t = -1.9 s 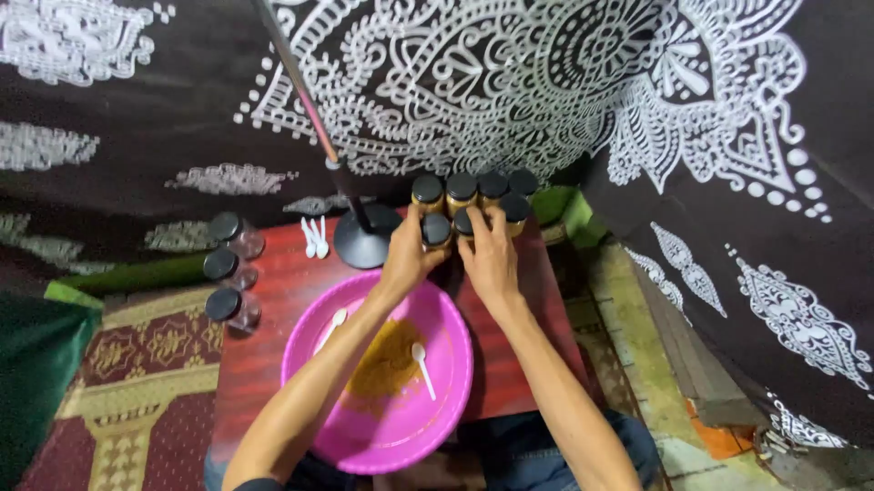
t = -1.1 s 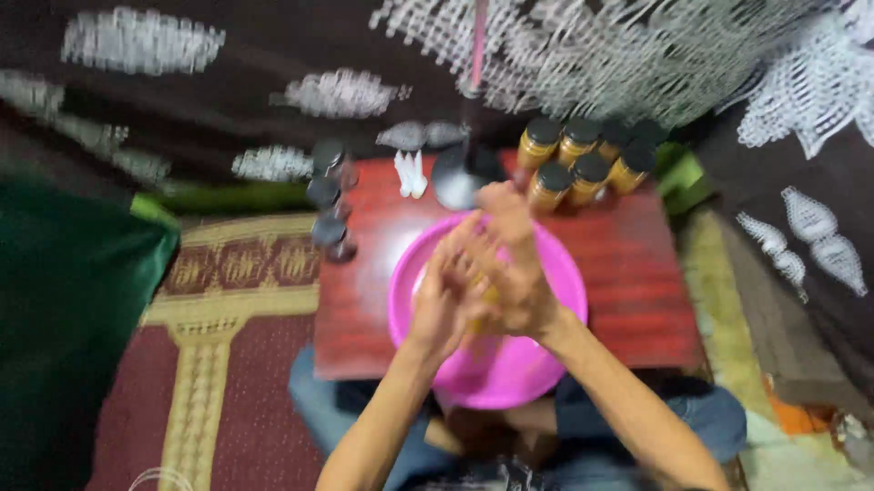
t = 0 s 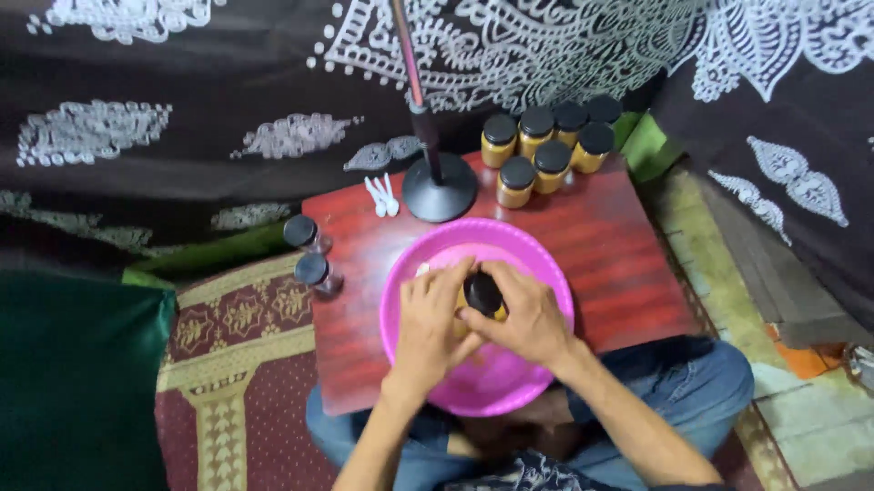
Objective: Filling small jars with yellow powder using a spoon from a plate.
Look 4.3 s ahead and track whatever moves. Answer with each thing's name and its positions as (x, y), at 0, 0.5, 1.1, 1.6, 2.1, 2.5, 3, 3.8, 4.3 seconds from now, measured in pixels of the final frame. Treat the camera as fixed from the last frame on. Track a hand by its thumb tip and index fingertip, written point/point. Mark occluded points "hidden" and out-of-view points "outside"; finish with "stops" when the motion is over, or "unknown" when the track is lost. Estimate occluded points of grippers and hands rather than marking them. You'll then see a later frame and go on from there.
small clear plastic jar: (472, 300) (477, 363) (445, 342) (444, 323) (450, 332) (457, 322) (367, 310) (381, 312) (411, 316)
black screw lid: (482, 292) (497, 362) (620, 239) (554, 235) stops
white inner jar cap: hidden hidden (442, 331) (444, 315) (451, 322) (559, 276) (612, 245) (569, 229) (569, 229)
left hand: (488, 330)/(471, 260) (477, 403)/(494, 365) (464, 386)/(450, 313) (470, 355)/(450, 292) (474, 347)/(474, 312) (468, 336)/(470, 302) (402, 318)/(347, 293) (415, 317)/(359, 297) (445, 329)/(397, 297)
right hand: (468, 317)/(478, 267) (496, 398)/(472, 341) (606, 260)/(622, 236) (462, 335)/(455, 320) (465, 339)/(469, 345) (580, 288)/(573, 300) (609, 257)/(617, 262) (559, 261)/(570, 266) (522, 326)/(532, 325)

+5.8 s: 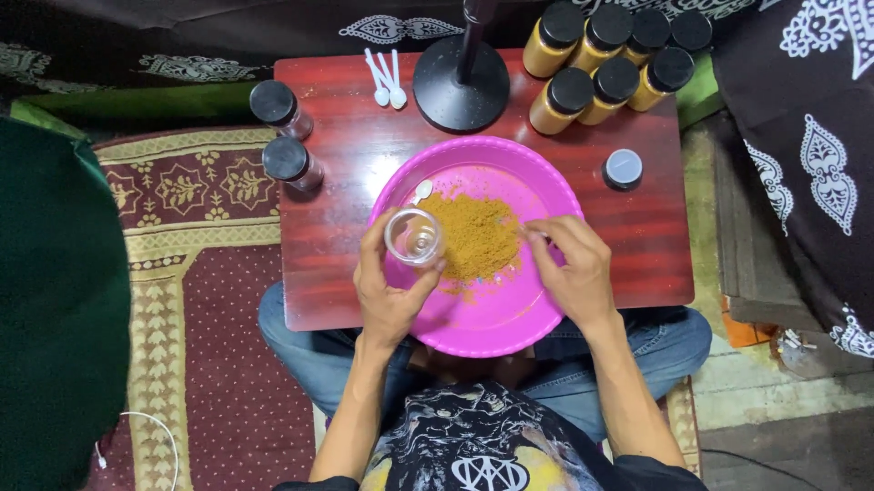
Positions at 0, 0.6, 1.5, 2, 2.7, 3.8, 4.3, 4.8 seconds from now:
small clear plastic jar: (415, 239) (405, 238) (364, 235) (353, 238) (346, 253) (388, 235) (401, 227) (394, 218)
small white plastic spoon: (520, 230) (491, 219) (430, 204) (407, 227) (432, 276) (460, 182) (510, 198) (489, 193)
small white plastic spoon: (419, 196) (419, 196) (419, 196) (404, 211) (410, 223) stops
left hand: (448, 265)/(393, 211) (442, 263)/(384, 212) (404, 254)/(334, 212) (396, 256)/(322, 216) (389, 267)/(314, 228) (429, 256)/(359, 211) (437, 250)/(376, 204) (431, 235)/(371, 186)
right hand: (532, 232)/(525, 229) (495, 236)/(487, 229) (446, 208)/(433, 203) (417, 243)/(417, 240) (442, 289)/(444, 283) (469, 172)/(457, 168) (523, 192)/(514, 189) (498, 183)/(486, 183)

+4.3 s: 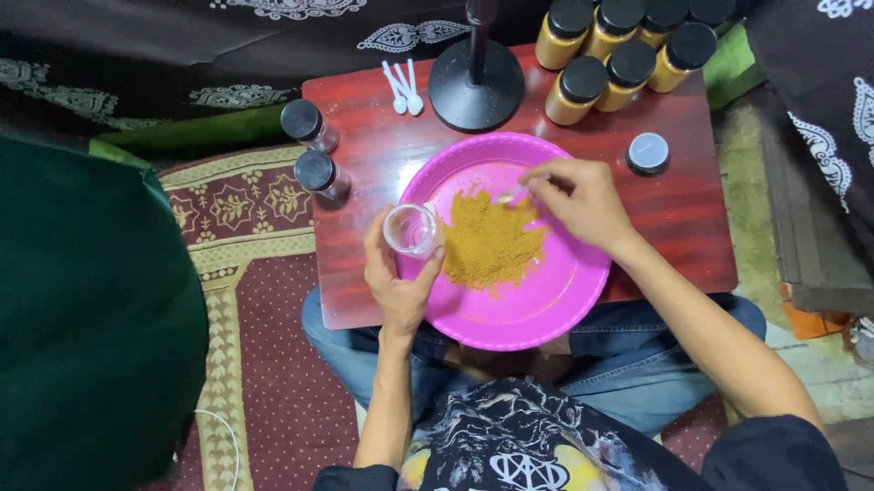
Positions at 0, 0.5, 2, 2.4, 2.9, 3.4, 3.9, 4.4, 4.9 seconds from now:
small clear plastic jar: (414, 230) (405, 222) (448, 230) (450, 229) (468, 240) (448, 230) (443, 225) (442, 233) (450, 239)
small white plastic spoon: (516, 194) (495, 190) (533, 216) (541, 216) (500, 234) (541, 212) (543, 208) (524, 225) (547, 222)
left hand: (450, 250)/(389, 210) (442, 235)/(382, 193) (464, 252)/(431, 204) (466, 253)/(431, 200) (476, 264)/(457, 213) (461, 263)/(432, 203) (460, 261)/(431, 199) (469, 257)/(426, 209) (460, 260)/(435, 211)
right hand: (533, 186)/(524, 184) (508, 180)/(496, 181) (542, 210)/(531, 206) (558, 204)/(548, 203) (525, 231)/(515, 229) (567, 204)/(555, 205) (569, 201)/(554, 200) (536, 219)/(525, 218) (583, 201)/(568, 205)

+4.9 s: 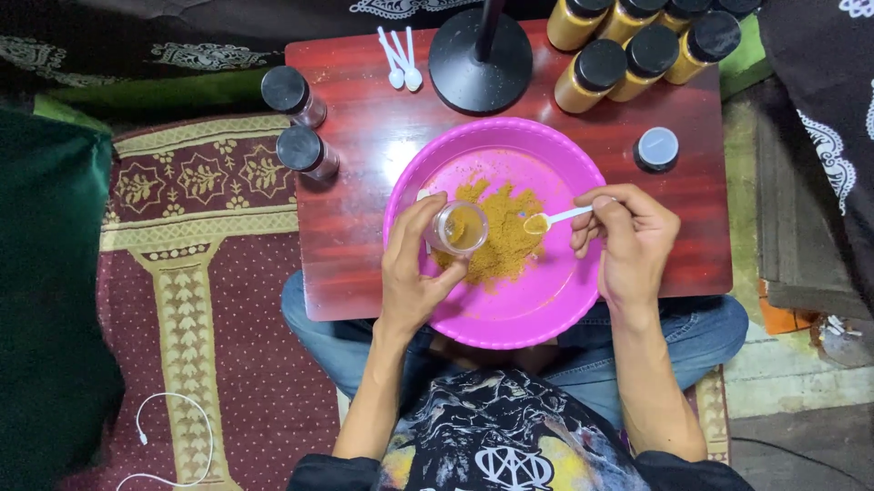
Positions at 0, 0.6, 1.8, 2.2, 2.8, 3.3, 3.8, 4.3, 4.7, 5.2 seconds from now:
small white plastic spoon: (561, 215) (563, 216) (549, 222) (553, 220) (564, 215) (561, 211) (563, 210) (543, 219) (548, 224) (480, 230)
left hand: (466, 251)/(444, 199) (472, 253)/(450, 202) (475, 254)/(439, 205) (473, 258)/(447, 205) (463, 252)/(451, 206) (476, 261)/(436, 195) (469, 269)/(439, 204) (476, 251)/(445, 201) stops
right hand: (602, 196)/(585, 199) (594, 214)/(578, 213) (573, 216)/(560, 214) (597, 207)/(577, 208) (588, 211)/(575, 212) (588, 203)/(575, 203) (591, 204)/(578, 204) (560, 214)/(550, 212) (571, 214)/(559, 213) (497, 245)/(488, 238)

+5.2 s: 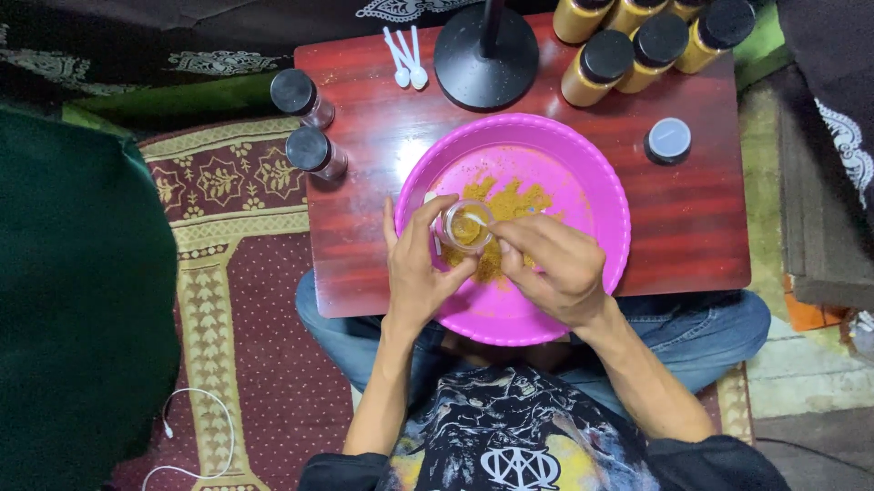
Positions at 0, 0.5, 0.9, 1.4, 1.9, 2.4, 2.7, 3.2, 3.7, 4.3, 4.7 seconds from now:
small clear plastic jar: (467, 228) (448, 230) (452, 223) (455, 231) (461, 231) (423, 190) (424, 204) (422, 205) (425, 209) (440, 215) (443, 223)
small white plastic spoon: (483, 224) (573, 207) (570, 204) (569, 203) (568, 206) (564, 207) (567, 207) (567, 206) (567, 207) (564, 196) (523, 193)
left hand: (481, 252)/(454, 200) (482, 260)/(434, 196) (468, 254)/(435, 194) (478, 255)/(442, 200) (475, 238)/(449, 200) (450, 216)/(403, 164) (448, 230)/(406, 174) (440, 234)/(408, 179) (443, 244)/(409, 189) (476, 250)/(418, 189) (474, 252)/(424, 196)
right hand: (501, 238)/(492, 231) (604, 199)/(589, 203) (597, 198)/(584, 198) (599, 196)/(584, 199) (595, 199)/(581, 201) (592, 201)/(578, 201) (593, 200)/(581, 200) (594, 200)/(580, 201) (594, 201)/(580, 200) (592, 184)/(576, 185) (539, 182)/(523, 183)

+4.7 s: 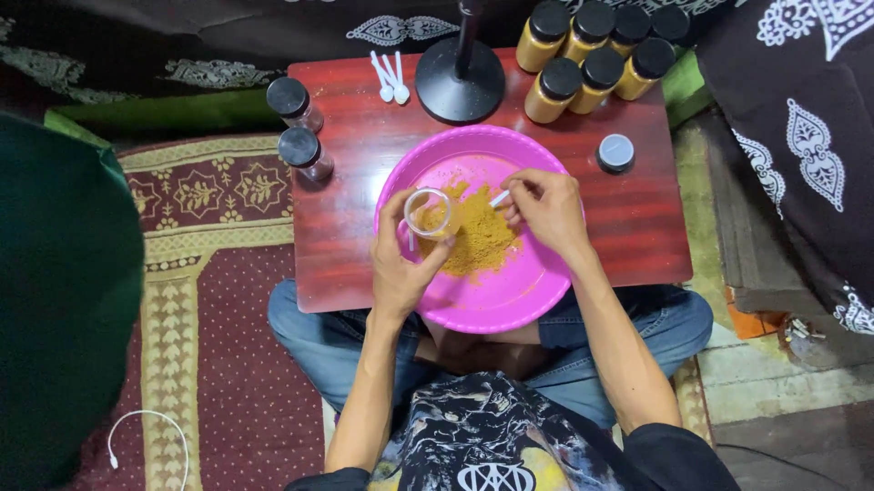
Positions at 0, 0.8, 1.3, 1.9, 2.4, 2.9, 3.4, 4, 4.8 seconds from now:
small clear plastic jar: (430, 215) (450, 215) (446, 220) (418, 201) (432, 210) (429, 211) (429, 209) (427, 206) (409, 202)
small white plastic spoon: (501, 198) (527, 196) (540, 204) (543, 201) (541, 197) (525, 197) (504, 201) (490, 195) (472, 187)
left hand: (457, 243)/(413, 190) (458, 241)/(437, 188) (458, 241)/(434, 190) (447, 229)/(403, 177) (457, 239)/(415, 188) (453, 239)/(411, 190) (451, 237)/(411, 188) (451, 233)/(407, 184) (438, 224)/(384, 182)
right hand: (515, 187)/(501, 189) (555, 183)/(540, 185) (563, 194)/(551, 196) (563, 196)/(551, 195) (562, 194)/(551, 191) (544, 196)/(530, 191) (518, 205)/(505, 201) (509, 188)/(499, 184) (480, 186)/(470, 184)

